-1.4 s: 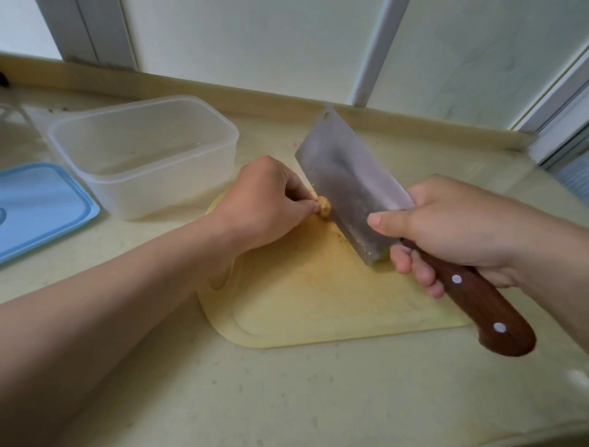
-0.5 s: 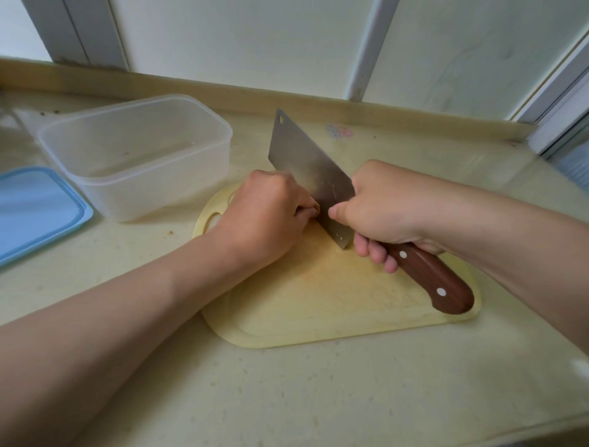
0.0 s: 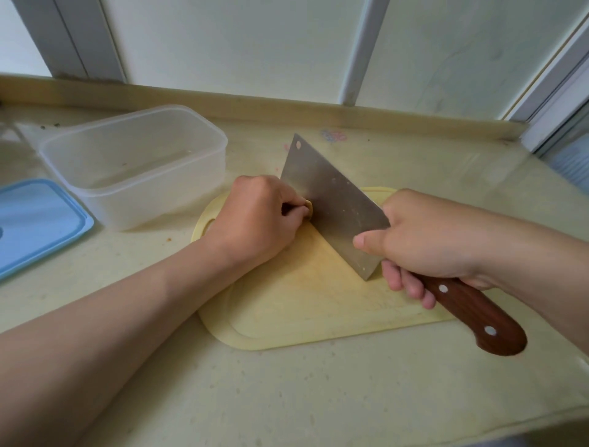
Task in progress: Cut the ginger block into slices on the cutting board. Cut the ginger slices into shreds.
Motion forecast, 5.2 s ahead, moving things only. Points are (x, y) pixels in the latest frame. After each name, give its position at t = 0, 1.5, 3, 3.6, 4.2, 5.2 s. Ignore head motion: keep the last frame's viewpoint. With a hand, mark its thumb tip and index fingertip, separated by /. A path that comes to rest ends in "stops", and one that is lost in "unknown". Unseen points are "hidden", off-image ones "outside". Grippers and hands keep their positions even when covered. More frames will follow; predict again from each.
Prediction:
cleaver with wooden handle: (352, 219) (395, 168) (401, 182) (416, 176) (433, 211) (337, 218)
pile of ginger slices: hidden (388, 232) (388, 232) (388, 232) (392, 232) (316, 225)
left hand: (303, 203)/(310, 201) (322, 156)/(356, 182) (290, 154)/(321, 176) (301, 204)/(328, 186) (386, 240)/(358, 188) (318, 241)/(317, 198)
right hand: (355, 237)/(383, 260) (405, 183)/(402, 199) (402, 194)/(421, 204) (412, 187)/(429, 197) (448, 224)/(437, 227) (355, 232)/(337, 228)

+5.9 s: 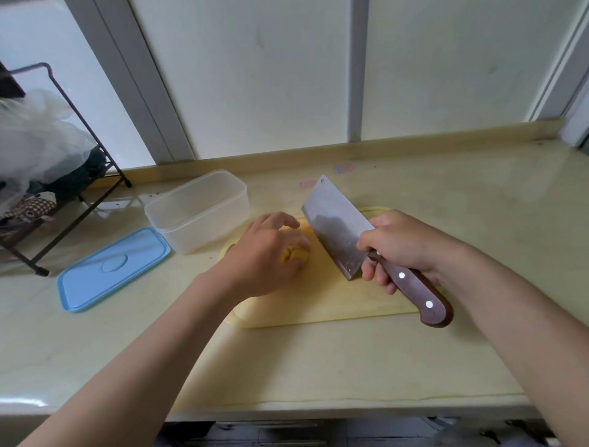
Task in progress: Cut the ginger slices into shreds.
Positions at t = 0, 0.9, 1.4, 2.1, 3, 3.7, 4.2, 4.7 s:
cleaver with wooden handle: (352, 236) (424, 235) (421, 235) (425, 239) (436, 247) (403, 229) (391, 236) (381, 221)
pile of ginger slices: (294, 253) (280, 242) stops
small stack of ginger slices: hidden hidden (359, 249) (368, 253) (372, 253) (372, 249) stops
left hand: (301, 260)/(308, 247) (357, 248)/(361, 249) (371, 251)/(375, 229) (343, 228)/(360, 219) (363, 258)/(367, 262) stops
right hand: (363, 246)/(363, 249) (444, 250)/(437, 255) (440, 250)/(432, 256) (445, 254)/(432, 258) (455, 267)/(443, 267) (414, 244)/(389, 197) (410, 244)/(363, 188) (401, 238)/(363, 179)

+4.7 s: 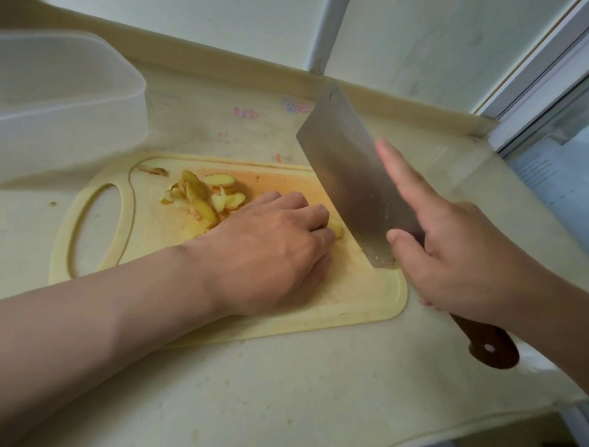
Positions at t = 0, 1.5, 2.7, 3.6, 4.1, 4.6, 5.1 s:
cleaver with wooden handle: (373, 198) (344, 195) (336, 189) (355, 198) (346, 190) (331, 186) (338, 197)
small stack of ginger slices: (335, 228) (330, 231) (328, 234) (327, 232) (325, 234) (319, 235) (318, 236)
left hand: (339, 249)/(328, 241) (335, 253)/(322, 240) (333, 252)/(311, 244) (335, 249)/(314, 242) (333, 250)/(313, 243) (330, 257)/(315, 242) (327, 255)/(310, 244)
right hand: (388, 225)/(368, 127) (364, 209)/(318, 123) (359, 204)/(319, 115) (374, 223)/(358, 122) (370, 213)/(348, 113) (355, 203)/(318, 110) (361, 213)/(318, 124)

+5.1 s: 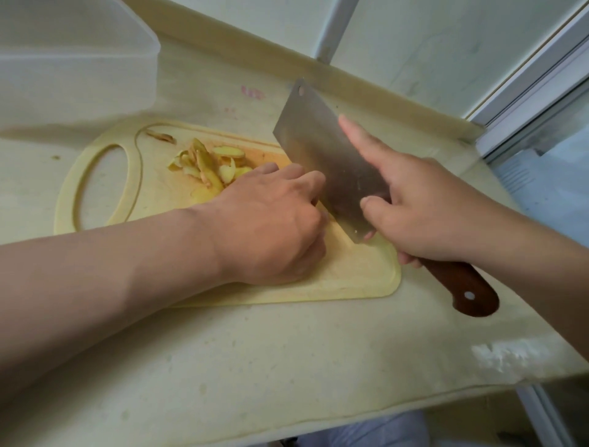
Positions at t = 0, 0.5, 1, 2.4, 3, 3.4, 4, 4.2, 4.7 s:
cleaver with wooden handle: (345, 177) (349, 182) (349, 172) (365, 195) (390, 156) (397, 160) (382, 165) (381, 157) (339, 149)
small stack of ginger slices: (325, 212) (324, 212) (324, 208) hidden (370, 185) stops
left hand: (332, 230)/(312, 222) (321, 224)/(293, 227) (321, 223)/(292, 230) (322, 211)/(293, 227) (319, 216)/(290, 227) (321, 216)/(291, 227) (321, 222)/(298, 227) (317, 218)/(289, 227) (267, 127)/(264, 121)
right hand: (366, 194)/(334, 103) (368, 201)/(342, 107) (369, 199)/(360, 100) (381, 221)/(376, 134) (407, 177)/(401, 100) (416, 177)/(411, 102) (402, 179)/(391, 104) (402, 174)/(395, 95) (352, 173)/(357, 97)

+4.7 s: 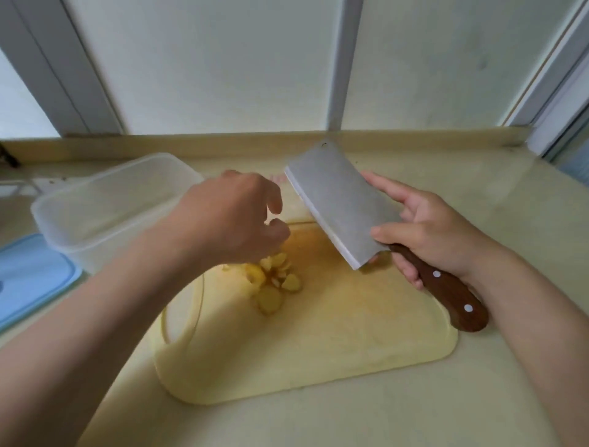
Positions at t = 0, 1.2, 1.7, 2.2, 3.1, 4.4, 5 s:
cleaver with wooden handle: (357, 217) (384, 210) (406, 251) (404, 258) (407, 277) (371, 247) (358, 241)
small stack of ginger slices: hidden (336, 256) (349, 278) (366, 285) stops
left hand: (288, 222)/(286, 212) (325, 247)/(335, 243) (342, 278)/(336, 283) (351, 288)/(346, 295) (366, 308)/(351, 300) (364, 312)/(349, 298) (365, 313)/(350, 296)
right hand: (376, 234)/(361, 170) (402, 227)/(389, 153) (430, 257)/(396, 181) (417, 272)/(383, 188) (431, 288)/(387, 207) (396, 265)/(343, 188) (388, 260)/(336, 182)

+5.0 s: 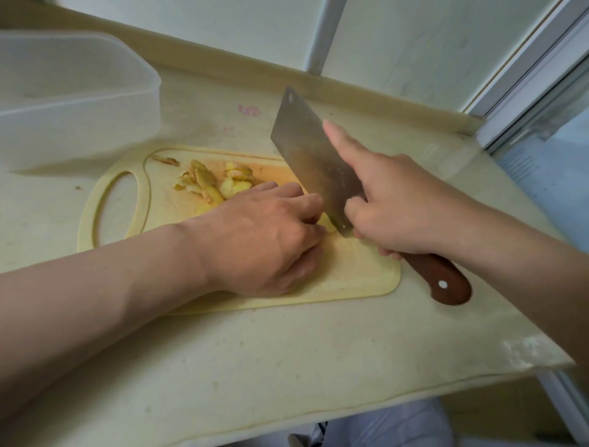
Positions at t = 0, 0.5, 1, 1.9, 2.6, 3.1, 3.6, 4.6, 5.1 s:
cleaver with wooden handle: (329, 177) (350, 188) (347, 200) (330, 180) (346, 188) (332, 183) (329, 186) (341, 195) (347, 191)
left hand: (326, 245)/(310, 234) (325, 246)/(310, 239) (322, 246)/(304, 241) (324, 248)/(307, 239) (326, 242)/(304, 240) (322, 243)/(303, 239) (322, 244)/(302, 241) (317, 240)/(290, 241) (319, 239)/(292, 242)
right hand: (355, 200)/(319, 108) (368, 210)/(352, 112) (366, 218)/(334, 128) (356, 205)/(324, 109) (366, 216)/(348, 116) (358, 209)/(328, 113) (355, 208)/(317, 114) (364, 220)/(339, 125) (367, 221)/(353, 120)

